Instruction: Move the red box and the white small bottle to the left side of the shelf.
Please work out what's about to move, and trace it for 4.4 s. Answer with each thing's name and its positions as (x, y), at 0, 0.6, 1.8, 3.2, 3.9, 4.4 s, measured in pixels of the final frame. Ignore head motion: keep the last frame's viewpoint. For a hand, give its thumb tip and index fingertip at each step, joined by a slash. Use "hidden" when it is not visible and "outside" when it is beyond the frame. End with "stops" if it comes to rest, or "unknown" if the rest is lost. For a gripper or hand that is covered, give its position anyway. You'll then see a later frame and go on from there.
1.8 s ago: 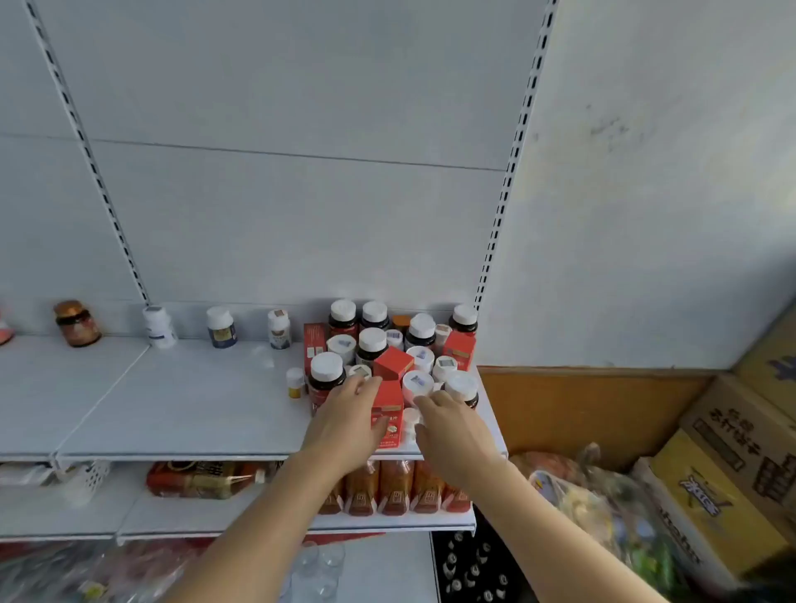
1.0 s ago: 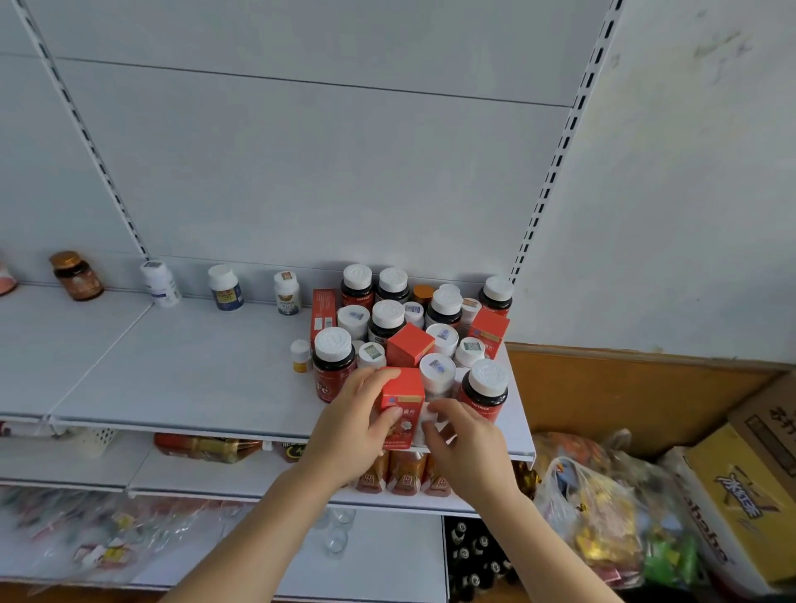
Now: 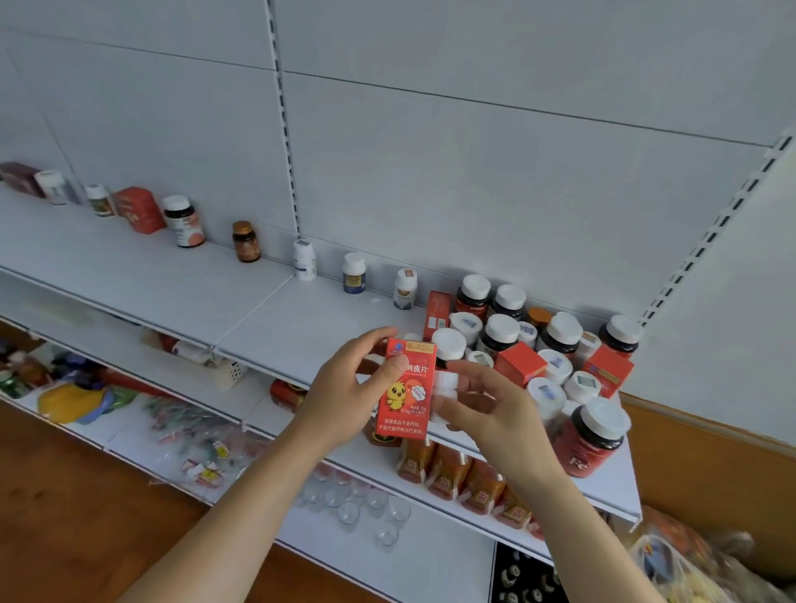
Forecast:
red box with yellow cartoon figure: (407, 388) (172, 327) outside (122, 190) (144, 206) (133, 200)
small white bottle with yellow label: (445, 390) (221, 328) (29, 208) (90, 207) (118, 213) (105, 204)
left hand: (400, 352)/(397, 327) (160, 292)/(180, 273) outside/(4, 176) (118, 196)/(138, 176) (140, 211)/(151, 196) (122, 199)/(133, 185)
right hand: (436, 398)/(445, 365) (237, 327)/(229, 303) (39, 210)/(36, 197) (109, 220)/(103, 204) (131, 226)/(132, 213) (119, 219)/(117, 206)

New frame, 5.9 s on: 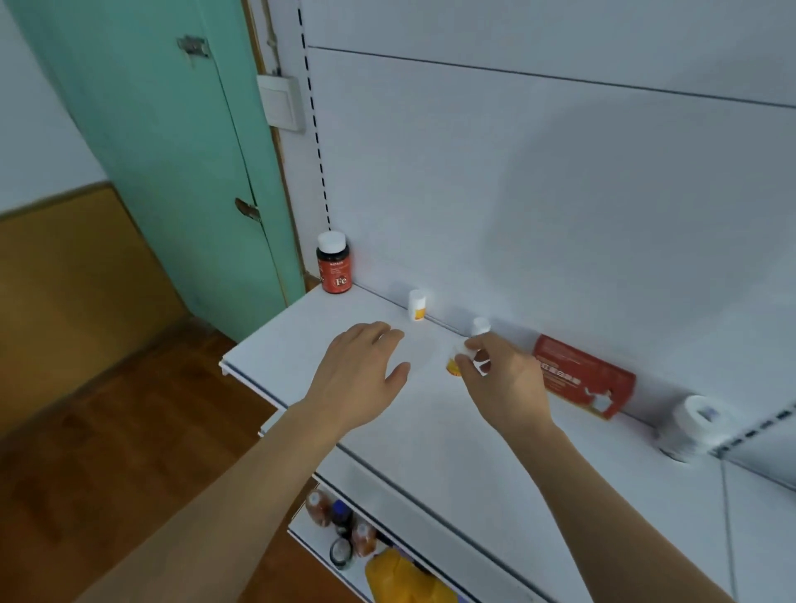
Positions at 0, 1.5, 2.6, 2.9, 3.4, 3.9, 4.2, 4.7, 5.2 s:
small white bottle with yellow label: (458, 361) (430, 311) stops
left hand: (405, 360)/(397, 328) (401, 304)/(406, 289) outside unknown
right hand: (465, 356)/(469, 345) (444, 321)/(451, 309) unknown

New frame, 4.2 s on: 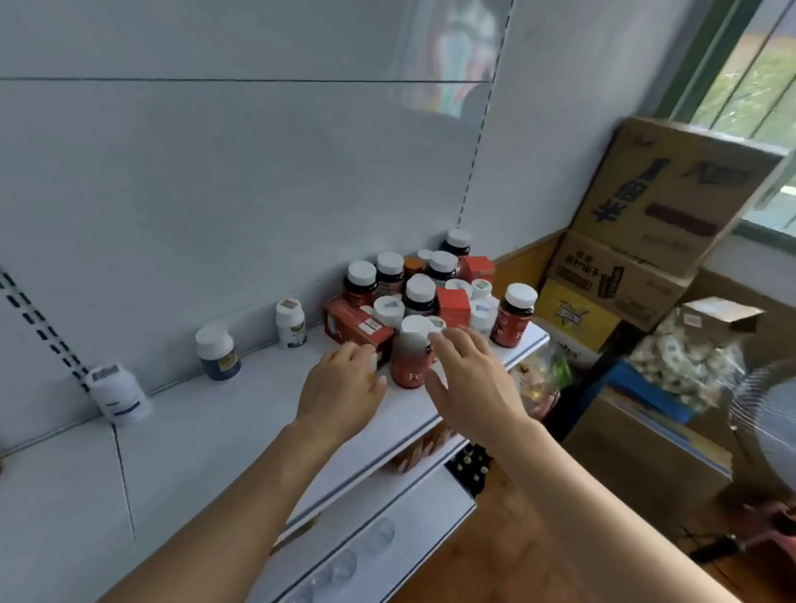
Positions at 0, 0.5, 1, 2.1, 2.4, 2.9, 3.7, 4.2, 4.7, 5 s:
long dark red box: (357, 329) (352, 324) (351, 323) (232, 343) (125, 447) outside hidden hidden hidden hidden
small white bottle with yellow label: (364, 358) (362, 354) (341, 352) (226, 402) (49, 520) outside hidden hidden hidden hidden
left hand: (382, 373)/(374, 352) (367, 358)/(362, 350) (342, 342)/(337, 330) (209, 383)/(201, 371) (20, 503)/outside outside unknown
right hand: (427, 366)/(433, 333) (376, 328)/(387, 324) (372, 308)/(383, 312) (301, 318)/(290, 311) (173, 506)/(120, 360) outside unknown

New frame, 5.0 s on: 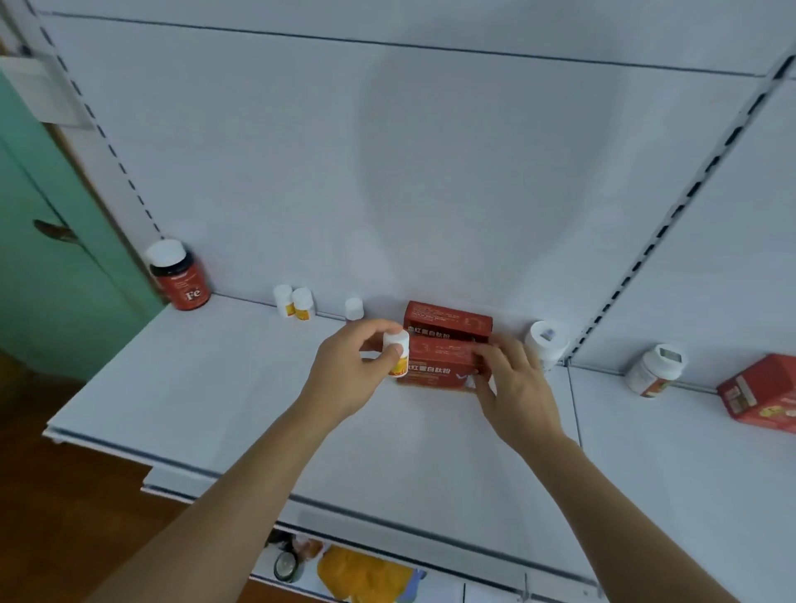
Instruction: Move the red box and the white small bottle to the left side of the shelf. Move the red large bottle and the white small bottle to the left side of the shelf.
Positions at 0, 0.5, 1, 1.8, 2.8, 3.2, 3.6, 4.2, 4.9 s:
small white bottle with yellow label: (396, 353) (376, 350) (370, 347) (247, 322) (258, 308) (252, 309) (245, 310) hidden hidden
left hand: (396, 347)/(400, 331) (386, 347)/(392, 331) (378, 344)/(383, 327) (261, 324)/(269, 308) (271, 318)/(277, 302) (275, 312)/(281, 293) (385, 349)/(395, 319) outside outside
right hand: (479, 378)/(479, 350) (468, 368)/(477, 356) (468, 365)/(478, 353) (310, 359)/(323, 332) (306, 348)/(325, 320) (316, 344)/(342, 314) (416, 388)/(462, 361) outside unknown

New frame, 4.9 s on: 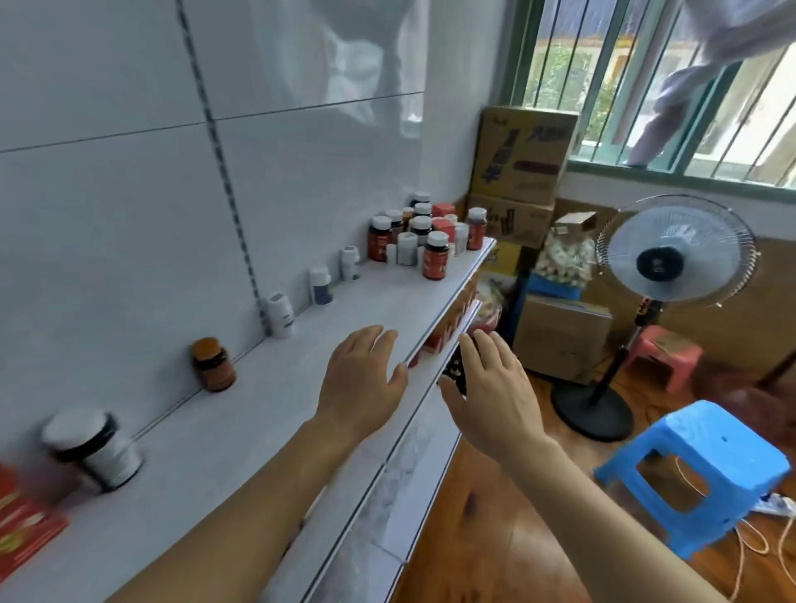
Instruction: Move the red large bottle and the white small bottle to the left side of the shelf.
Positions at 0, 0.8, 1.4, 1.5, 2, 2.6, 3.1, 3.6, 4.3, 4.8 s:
large red Fe bottle with white cap: (435, 256) (435, 256) (438, 253) (437, 254) (426, 256) (406, 284) (351, 353) (262, 385) (140, 491) outside
white bottle with green and orange label: hidden (453, 229) (446, 238) (445, 240) (447, 232) (430, 254) (374, 313) (281, 331) (173, 432) outside
left hand: (403, 358)/(391, 326) (449, 248)/(430, 228) (446, 243)/(431, 231) (446, 242)/(429, 232) (424, 230)/(413, 226) (404, 251)/(384, 252) (340, 316)/(317, 318) (248, 348)/(227, 348) (100, 453)/(69, 453) outside
right hand: (443, 371)/(465, 330) (469, 256)/(471, 237) (451, 245)/(443, 239) (450, 246)/(444, 240) (441, 227)/(437, 223) (416, 247)/(409, 245) (359, 305)/(350, 301) (267, 329)/(259, 322) (148, 419)/(139, 413) outside

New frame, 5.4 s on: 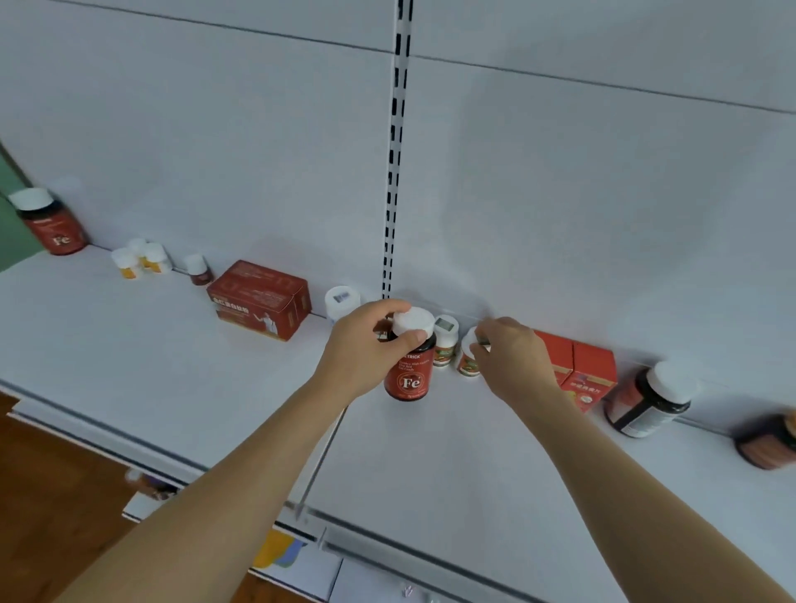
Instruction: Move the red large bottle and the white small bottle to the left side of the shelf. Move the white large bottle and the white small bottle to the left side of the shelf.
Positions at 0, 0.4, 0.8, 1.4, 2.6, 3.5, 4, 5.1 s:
large red Fe bottle with white cap: (410, 356) (399, 359) (398, 357) (304, 349) (29, 236) (63, 224) (35, 224) hidden
white bottle with green and orange label: (471, 352) (477, 353) (471, 352) (486, 343) stops
left hand: (422, 333)/(409, 307) (410, 342)/(404, 314) (407, 339)/(399, 309) (312, 330)/(313, 296) (28, 225)/(38, 201) (58, 218)/(71, 203) (37, 194)/(65, 186) (216, 514)/(283, 426)
right hand: (481, 340)/(485, 344) (486, 357)/(482, 339) (479, 355)/(478, 338) (386, 351)/(403, 315) (74, 262)/(99, 236) (76, 246)/(108, 230) (60, 244)/(107, 236) outside

